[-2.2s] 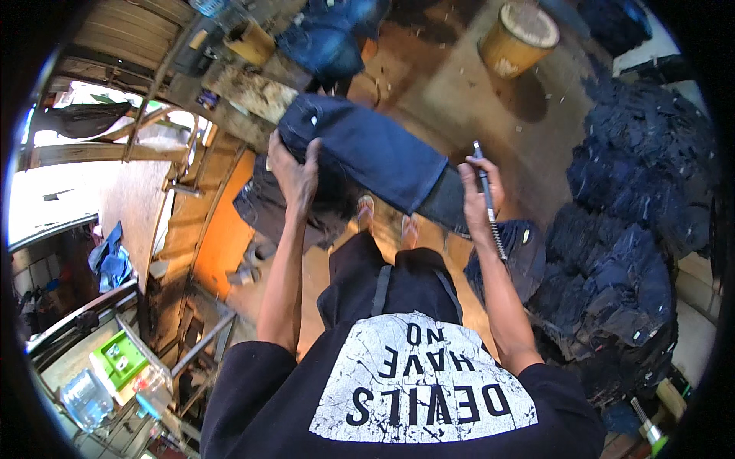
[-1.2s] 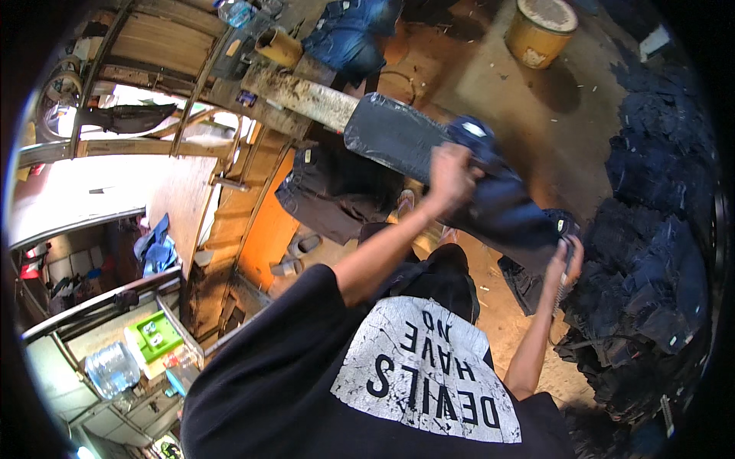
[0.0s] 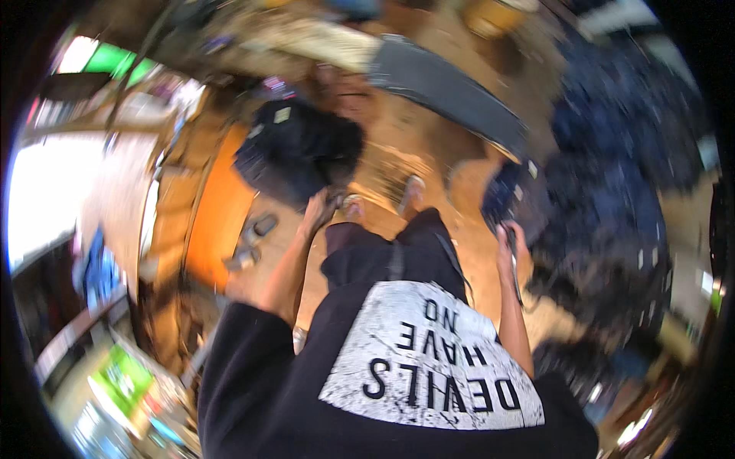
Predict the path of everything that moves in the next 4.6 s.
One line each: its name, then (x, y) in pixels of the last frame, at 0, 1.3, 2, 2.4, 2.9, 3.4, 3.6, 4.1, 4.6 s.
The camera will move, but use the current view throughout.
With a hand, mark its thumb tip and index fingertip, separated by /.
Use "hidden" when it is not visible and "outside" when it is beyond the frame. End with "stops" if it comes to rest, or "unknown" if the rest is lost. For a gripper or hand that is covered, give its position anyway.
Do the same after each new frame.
black pen-shaped rotary tool: (512, 246) (548, 166) (491, 104) (513, 117) (487, 98) (439, 95) stops
dark blue denim shorts: (299, 149) (283, 154) stops
dark blue denim shorts: (514, 195) (537, 154) (423, 80) (442, 86) (430, 82) (426, 63) stops
left hand: (340, 198)/(337, 187) (524, 194)/(513, 188) (400, 78)/(386, 48) (412, 90)/(397, 68) (410, 90)/(399, 53) (407, 89)/(392, 52) (403, 86)/(389, 52) stops
right hand: (501, 227)/(507, 223) (536, 154)/(544, 147) (465, 95)/(480, 81) (486, 107)/(502, 96) (472, 87)/(473, 81) (423, 91)/(421, 79) stops

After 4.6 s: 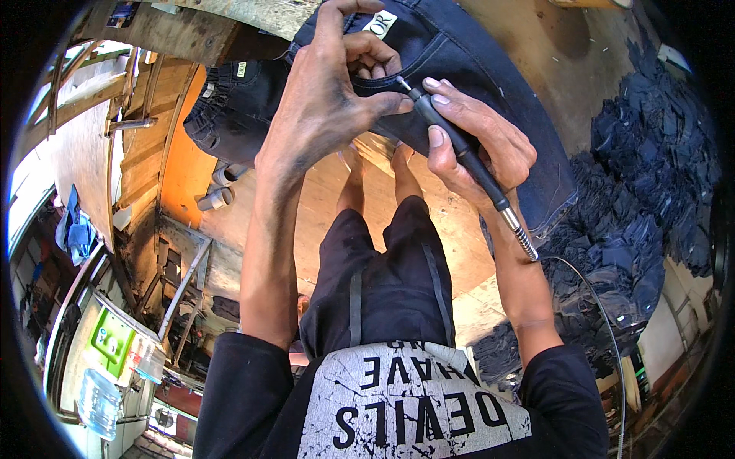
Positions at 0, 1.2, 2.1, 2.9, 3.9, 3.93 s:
black pen-shaped rotary tool: (462, 147) (472, 138) (483, 128) (492, 123) (553, 165) (554, 164)
dark blue denim shorts: (465, 67) (462, 66) (464, 62) (448, 76) (407, 69) (409, 69)
left hand: (406, 98)/(376, 14) (411, 103)/(369, 4) (405, 100)/(371, 7) (416, 107)/(388, 12) outside outside
right hand: (433, 126)/(437, 100) (446, 119)/(455, 92) (462, 106)/(467, 78) (464, 97)/(476, 78) (525, 139)/(548, 123) (530, 137)/(551, 121)

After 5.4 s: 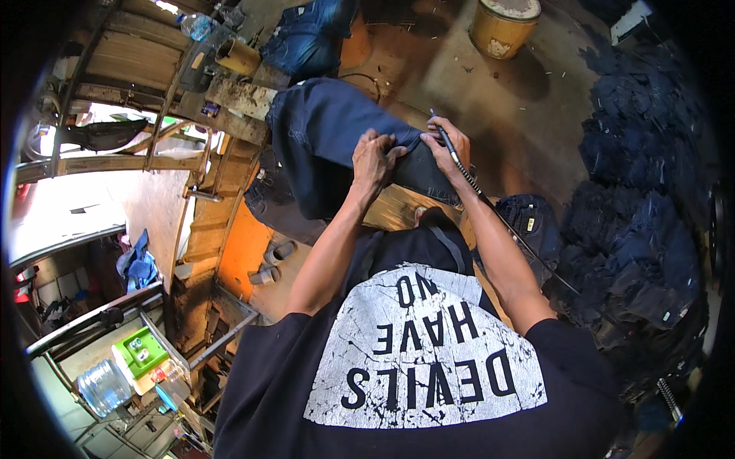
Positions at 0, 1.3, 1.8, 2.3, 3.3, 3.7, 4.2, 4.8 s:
black pen-shaped rotary tool: (449, 146) (436, 129) (438, 126) (442, 166) (435, 198) (435, 190) (438, 184) (439, 193)
dark blue denim shorts: (333, 132) (338, 145) (343, 150) (348, 158) (354, 166) stops
left hand: (406, 149)/(395, 139) (393, 184)/(393, 185) (401, 183)/(397, 183) (401, 192)/(394, 196) (401, 197)/(395, 197) (401, 193)/(393, 194) (400, 195)/(395, 195) (398, 198)/(394, 201)
right hand: (424, 135)/(430, 122) (413, 126)/(421, 113) (421, 122)/(419, 116) (429, 158)/(429, 146) (427, 194)/(419, 182) (428, 186)/(421, 174) (432, 181)/(426, 167) (433, 190)/(425, 178)

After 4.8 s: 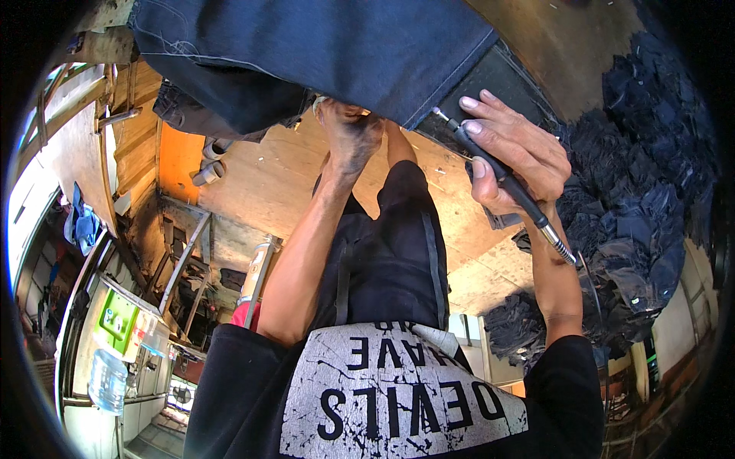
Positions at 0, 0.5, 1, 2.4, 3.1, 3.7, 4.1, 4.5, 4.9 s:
black pen-shaped rotary tool: (494, 166) (494, 162) (501, 155) (510, 161) (519, 152) (527, 140) (532, 131) (528, 141) (516, 156)
dark blue denim shorts: (304, 52) (309, 52) (310, 50) (321, 49) (320, 49) (322, 48) (324, 47) (325, 50) (328, 52)
left hand: (384, 108)/(377, 114) (371, 108)/(377, 114) (378, 104)/(378, 111) (391, 100)/(373, 80) (393, 99)/(371, 76) (400, 99)/(375, 72) (403, 100)/(375, 70) stops
right hand: (478, 150)/(469, 125) (477, 147)/(469, 122) (487, 139)/(479, 109) (495, 144)/(488, 119) (504, 139)/(498, 109) (515, 126)/(516, 93) (522, 115)/(522, 86) (519, 126)/(515, 94) (503, 143)/(496, 114)

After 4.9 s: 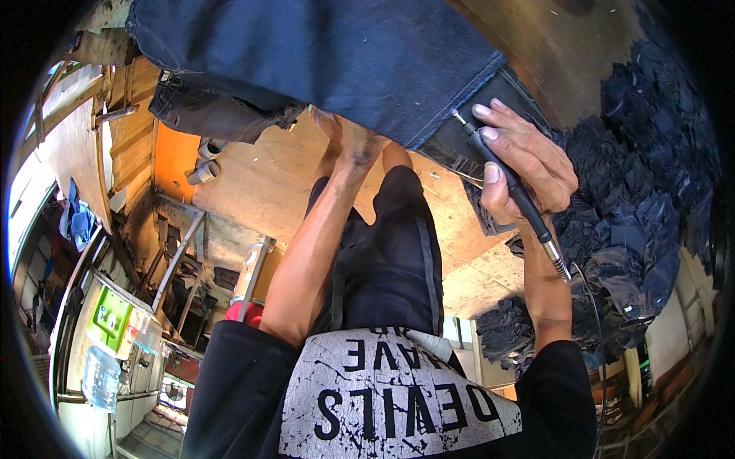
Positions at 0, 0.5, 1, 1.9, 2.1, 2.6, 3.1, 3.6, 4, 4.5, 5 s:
black pen-shaped rotary tool: (505, 172) (492, 183) (590, 161) (585, 211) (657, 188) (444, 104) (495, 112) (253, 69) (246, 77) (246, 75) (247, 65)
dark blue denim shorts: (322, 57) (322, 57) (291, 10) (448, 88) (546, 108) outside (322, 5) outside outside stops
left hand: (399, 106)/(368, 72) (398, 109)/(364, 71) (275, 157)/(250, 115) (315, 81)/(284, 68) (491, 65)/(462, 43) unknown
right hand: (493, 157)/(487, 128) (480, 170)/(468, 143) (573, 103)/(570, 84) (576, 170)/(588, 169) (659, 150)/(668, 155) (375, 91)/(393, 55) (472, 62)/(477, 36) (237, 64)/(214, 47) (236, 69)/(217, 50) (235, 66)/(218, 45) (241, 57)/(221, 35)

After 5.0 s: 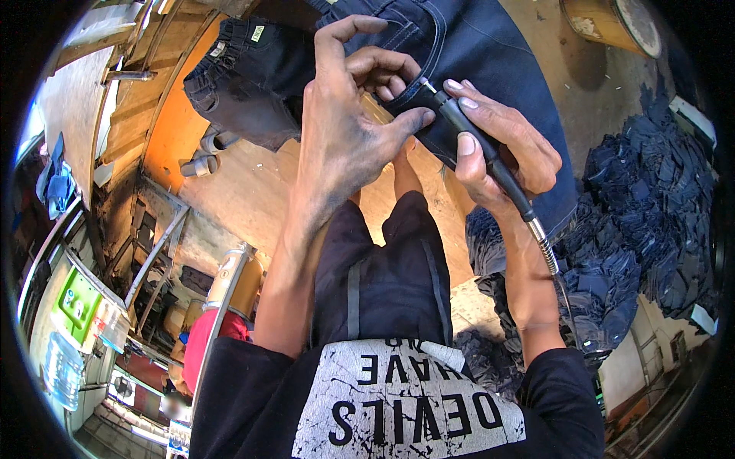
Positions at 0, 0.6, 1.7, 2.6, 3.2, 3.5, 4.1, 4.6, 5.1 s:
black pen-shaped rotary tool: (482, 149) (488, 141) (495, 126) (499, 134) (537, 193) (564, 209) (568, 203) (539, 233) (522, 242)
dark blue denim shorts: (482, 63) (477, 63) (480, 59) (482, 64) (434, 61) (429, 59) (432, 66) (427, 84) (436, 106)
left hand: (427, 115)/(375, 24) (431, 116)/(377, 25) (437, 123)/(423, 51) (443, 118)/(386, 27) (450, 26)/outside (519, 170)/(444, 99) (525, 161)/(452, 97) (491, 188)/(454, 145) (490, 193)/(461, 155)
right hand: (466, 131)/(465, 101) (468, 123)/(473, 95) (472, 109)/(485, 84) (488, 115)/(493, 88) (501, 176)/(523, 154) (550, 188)/(549, 169) (565, 197)/(569, 169) (533, 217)/(540, 203) (515, 227)/(519, 214)

